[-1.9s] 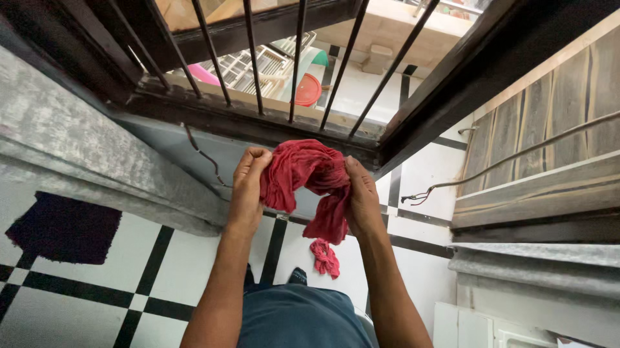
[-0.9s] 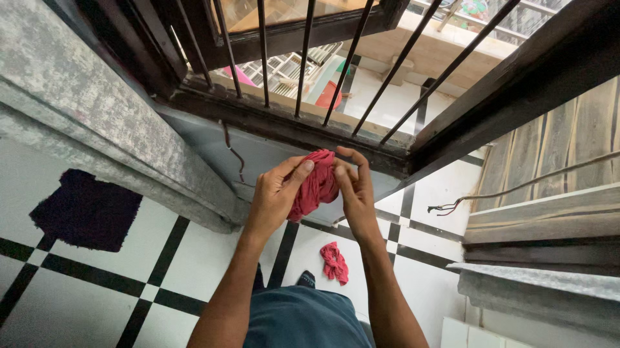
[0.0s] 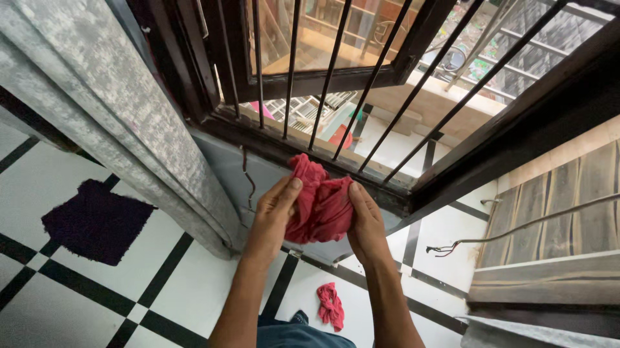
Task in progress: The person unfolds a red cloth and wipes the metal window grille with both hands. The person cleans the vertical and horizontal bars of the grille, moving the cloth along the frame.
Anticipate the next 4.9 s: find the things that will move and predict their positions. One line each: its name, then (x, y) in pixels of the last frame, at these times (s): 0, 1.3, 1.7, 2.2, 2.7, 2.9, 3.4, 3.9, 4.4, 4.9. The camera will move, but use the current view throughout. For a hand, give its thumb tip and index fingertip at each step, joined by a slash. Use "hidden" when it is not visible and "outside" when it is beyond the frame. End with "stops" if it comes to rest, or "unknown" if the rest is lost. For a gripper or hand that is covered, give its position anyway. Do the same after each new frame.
red cloth: (320, 205) (267, 181) (261, 194) (269, 209) (253, 193) (259, 197) (268, 202) (256, 193) (288, 205) (273, 217)
left hand: (297, 182)/(308, 187) (254, 167)/(263, 148) (222, 162)/(224, 154) (252, 207)/(261, 208) (231, 177)/(243, 189) (257, 201)/(259, 190) (254, 189)/(249, 193) (222, 182)/(232, 168) (272, 230)/(281, 226) (253, 208)/(255, 186)
right hand: (356, 184)/(337, 183) (278, 215)/(283, 198) (292, 186)/(287, 188) (306, 183)/(294, 184) (287, 196)/(287, 191) (287, 191)/(292, 187) (300, 180)/(290, 181) (273, 210)/(291, 161) (291, 208)/(306, 160) (304, 206)/(303, 192)

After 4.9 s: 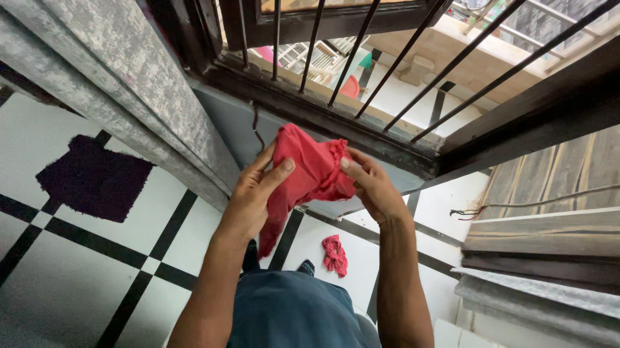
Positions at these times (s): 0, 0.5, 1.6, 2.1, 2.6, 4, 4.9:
red cloth: (306, 174) (302, 169) (291, 195) (287, 179) (287, 186) (310, 181) (309, 198)
left hand: (287, 165)/(287, 137) (285, 167)/(274, 129) (267, 169)/(252, 144) (249, 162)/(239, 141) (244, 159)/(241, 151) (269, 156)/(243, 147) (276, 166)/(275, 159)
right hand: (341, 163)/(336, 145) (341, 172)/(356, 134) (329, 192)/(327, 174) (337, 165)/(343, 145) (328, 177)/(328, 156) (357, 145)/(357, 137) (333, 203)/(330, 189)

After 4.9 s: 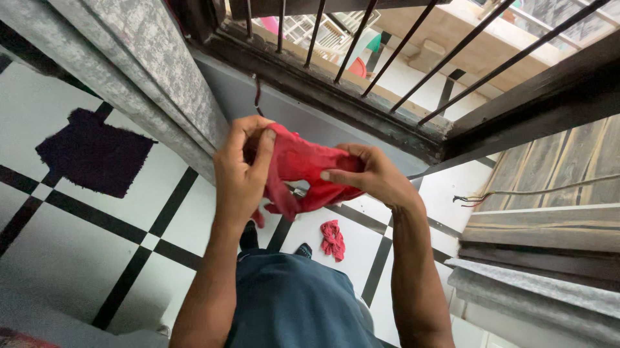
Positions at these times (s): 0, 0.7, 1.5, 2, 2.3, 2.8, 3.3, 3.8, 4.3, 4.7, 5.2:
red cloth: (305, 169) (314, 176) (318, 163) (295, 156) (286, 155) (282, 151) (282, 155) (271, 130) (274, 177) (278, 154) (290, 175)
left hand: (271, 132)/(269, 125) (272, 127)/(268, 124) (248, 135)/(250, 131) (225, 117)/(225, 111) (221, 116)/(221, 110) (212, 113)/(210, 102) (214, 127)/(212, 113) (236, 133)/(221, 106) (261, 166)/(264, 146) (244, 143)/(248, 132) (261, 150)/(253, 126)
right hand: (330, 176)/(327, 162) (357, 159)/(338, 134) (352, 151)/(355, 137) (341, 162)/(356, 122) (349, 149)/(353, 138) (349, 137)/(359, 129) (345, 141)/(354, 124) (361, 108)/(353, 109) (325, 133)/(297, 135) (307, 168)/(307, 145) (326, 159)/(350, 151)

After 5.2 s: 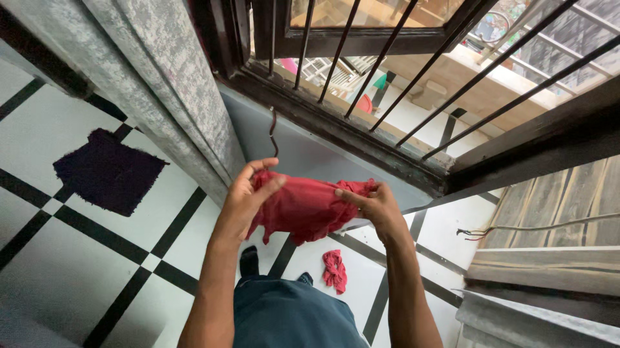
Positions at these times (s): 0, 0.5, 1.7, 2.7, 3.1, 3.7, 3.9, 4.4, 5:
red cloth: (305, 206) (313, 192) (306, 221) (309, 183) (316, 191) (309, 226) (294, 208) (291, 197) (314, 190)
left hand: (282, 182)/(275, 161) (279, 174)/(274, 166) (275, 194)/(280, 183) (340, 227)/(340, 192) (307, 197)/(290, 185) (294, 219)/(295, 197) (298, 217)/(301, 194) (257, 179)/(252, 162) (302, 164)/(300, 169)
right hand: (339, 193)/(360, 186) (334, 200)/(360, 162) (340, 214)/(335, 196) (343, 180)/(317, 184) (334, 184)/(317, 180) (341, 173)/(334, 178) (309, 210)/(314, 181) (303, 208)/(304, 189) (317, 200)/(315, 176)

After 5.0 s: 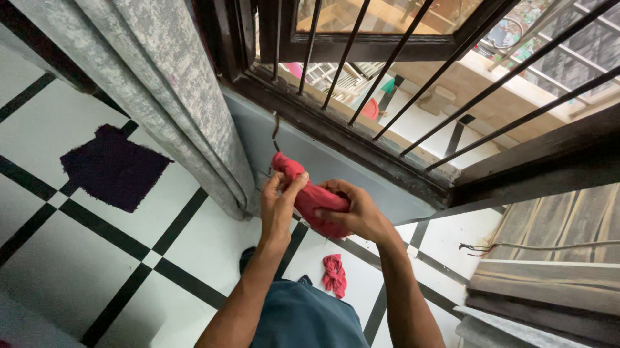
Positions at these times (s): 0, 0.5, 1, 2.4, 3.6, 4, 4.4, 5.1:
red cloth: (315, 201) (307, 197) (296, 126) outside outside outside outside outside
left hand: (303, 173)/(301, 178) (290, 163)/(306, 164) (282, 85)/(280, 65) outside outside outside outside outside
right hand: (317, 212)/(317, 186) (324, 175)/(319, 159) (336, 116)/(326, 109) outside outside outside outside outside

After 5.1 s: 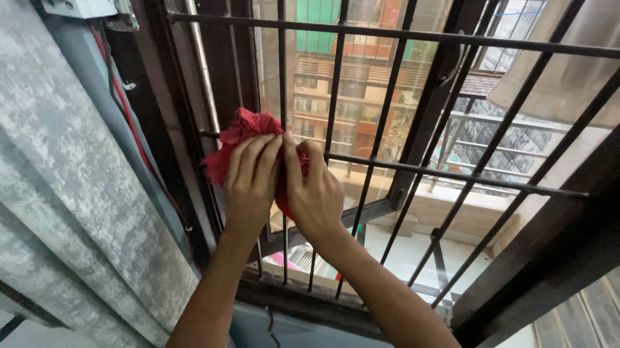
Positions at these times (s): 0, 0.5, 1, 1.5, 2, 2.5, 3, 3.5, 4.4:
red cloth: (260, 155) (273, 155) (261, 155) (284, 157) (316, 168) (331, 170) (328, 173) (382, 177) (391, 178)
left hand: (278, 159)/(278, 137) (292, 154)/(295, 132) (288, 151)/(286, 127) (303, 154)/(307, 138) (330, 162)/(336, 144) (347, 160)/(351, 147) (344, 163)/(347, 152) (398, 171)/(406, 157) (409, 169)/(418, 157)
right hand: (296, 163)/(291, 132) (313, 161)/(306, 129) (305, 159)/(300, 129) (321, 164)/(318, 137) (354, 168)/(347, 143) (365, 168)/(363, 148) (365, 169)/(357, 146) (420, 177)/(418, 159) (430, 176)/(427, 154)

